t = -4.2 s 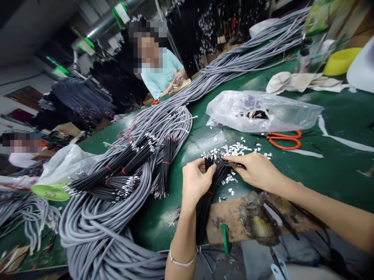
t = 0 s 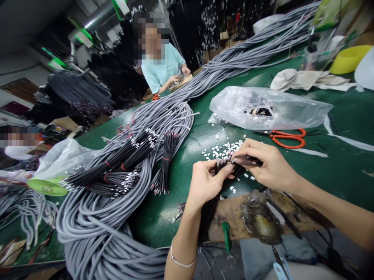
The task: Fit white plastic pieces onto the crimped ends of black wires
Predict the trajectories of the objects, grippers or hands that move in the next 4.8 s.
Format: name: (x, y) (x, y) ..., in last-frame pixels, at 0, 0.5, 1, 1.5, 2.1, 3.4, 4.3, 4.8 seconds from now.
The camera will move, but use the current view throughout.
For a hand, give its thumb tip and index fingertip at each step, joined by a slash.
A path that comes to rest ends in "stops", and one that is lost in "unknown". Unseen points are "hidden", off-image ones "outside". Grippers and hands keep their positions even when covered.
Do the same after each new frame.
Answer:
black thread snips: (247, 161) (250, 164) (244, 161) (239, 163) (249, 158) (251, 157) (237, 162) (248, 161)
left hand: (235, 166)/(236, 169) (236, 163)/(231, 167) (232, 162)/(227, 165) (224, 157)/(224, 162) (227, 158)/(225, 159) (227, 159)/(228, 162) (224, 161)/(223, 165) (227, 159)/(226, 164)
right hand: (240, 159)/(234, 161) (244, 164)/(243, 168) (236, 159)/(228, 146) (243, 160)/(227, 153) (237, 157)/(226, 151) (236, 157)/(232, 148) (241, 160)/(227, 153) (236, 158)/(225, 153)

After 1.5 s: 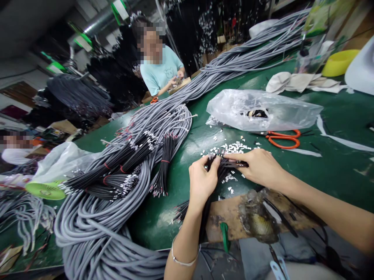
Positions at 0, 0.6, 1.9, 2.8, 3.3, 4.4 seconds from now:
black thread snips: (236, 163) (245, 159) (246, 158) (234, 163) (244, 161) (242, 160)
right hand: (240, 161)/(225, 154) (233, 158)/(223, 152) (232, 157)/(228, 149) (238, 161)/(224, 154) (233, 159)/(222, 154) (234, 156)/(231, 146)

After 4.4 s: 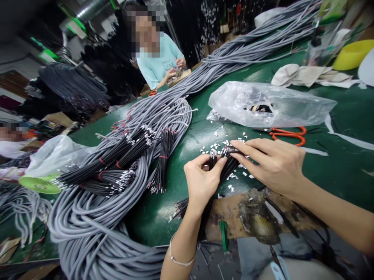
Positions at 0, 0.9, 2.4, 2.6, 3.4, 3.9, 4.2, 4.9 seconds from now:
black thread snips: (245, 158) (251, 158) (253, 155) (253, 157) (250, 156) (242, 152) (248, 159) hidden
left hand: (226, 158)/(223, 160) (230, 161)/(231, 167) (237, 161)/(235, 168) (238, 160)/(236, 168) (225, 156)/(223, 160) (224, 158)/(222, 159) (228, 158)/(225, 161) (226, 158)/(222, 162)
right hand: (237, 153)/(234, 143) (237, 155)/(230, 151) (236, 154)/(232, 156) (237, 155)/(235, 158) (241, 155)/(235, 155) (239, 156)/(227, 149) (234, 156)/(224, 152) (234, 157)/(230, 147)

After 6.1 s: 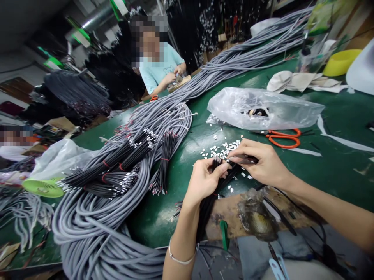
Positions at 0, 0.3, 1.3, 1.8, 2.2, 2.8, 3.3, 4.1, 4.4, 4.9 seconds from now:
black thread snips: (244, 159) (239, 162) (244, 157) (243, 154) (237, 167) (235, 165) (254, 146) (251, 149) (239, 173) (248, 151)
left hand: (231, 163)/(230, 170) (232, 164)/(232, 167) (232, 160)/(230, 165) (226, 158)/(224, 166) (228, 162)/(225, 169) (228, 164)/(226, 171) (226, 161)/(228, 163) (240, 167)/(232, 168) (233, 163)/(231, 169) (231, 158)/(231, 164)
right hand: (237, 158)/(229, 159) (237, 162)/(234, 162) (236, 158)/(237, 164) (236, 152)/(229, 151) (236, 160)/(232, 163) (231, 163)/(234, 166) (240, 144)/(236, 142) (232, 157)/(238, 168) (234, 166)/(240, 170) (238, 149)/(231, 146)

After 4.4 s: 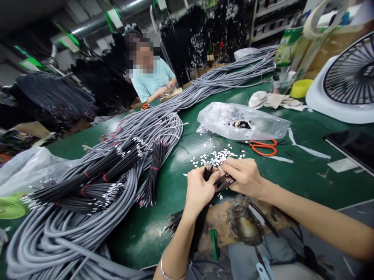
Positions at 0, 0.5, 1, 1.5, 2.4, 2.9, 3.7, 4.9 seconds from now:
black thread snips: (227, 180) (234, 159) (233, 162) (229, 160) (226, 164) (229, 165) stops
left hand: (221, 170)/(220, 176) (219, 166)/(220, 171) (221, 167)/(221, 167) (213, 168)/(214, 172) (212, 166)/(210, 172) (212, 166)/(212, 169) (219, 170)/(215, 170) (215, 169)/(215, 175)
right hand: (222, 173)/(227, 177) (225, 157)/(219, 154) (225, 162)/(215, 158) (223, 161)/(216, 159) (221, 162)/(218, 154) (222, 165)/(216, 160) (225, 168)/(223, 170) (219, 165)/(212, 162)

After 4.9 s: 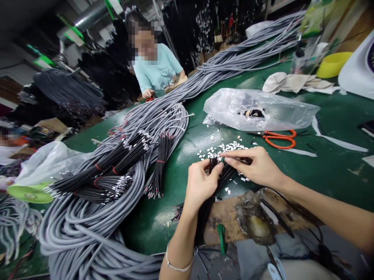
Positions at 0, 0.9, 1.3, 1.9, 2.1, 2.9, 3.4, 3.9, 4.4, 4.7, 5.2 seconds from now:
black thread snips: (242, 160) (239, 161) (238, 162) (242, 161) (240, 161) (243, 163) (233, 159) (242, 163) (239, 160) stops
left hand: (223, 164)/(223, 170) (222, 162)/(220, 166) (220, 162)/(218, 164) (221, 162)/(222, 166) (225, 164)/(226, 173) (218, 160)/(218, 163) (217, 161)/(217, 164) (221, 163)/(218, 168) (220, 162)/(215, 169) (221, 161)/(218, 166) (222, 161)/(223, 166)
right hand: (228, 160)/(219, 156) (230, 158)/(227, 150) (231, 159)/(228, 150) (229, 160)/(224, 152) (231, 160)/(224, 158) (234, 162)/(231, 162) (234, 160)/(222, 153) (229, 163)/(219, 156) (231, 158)/(227, 149) stops

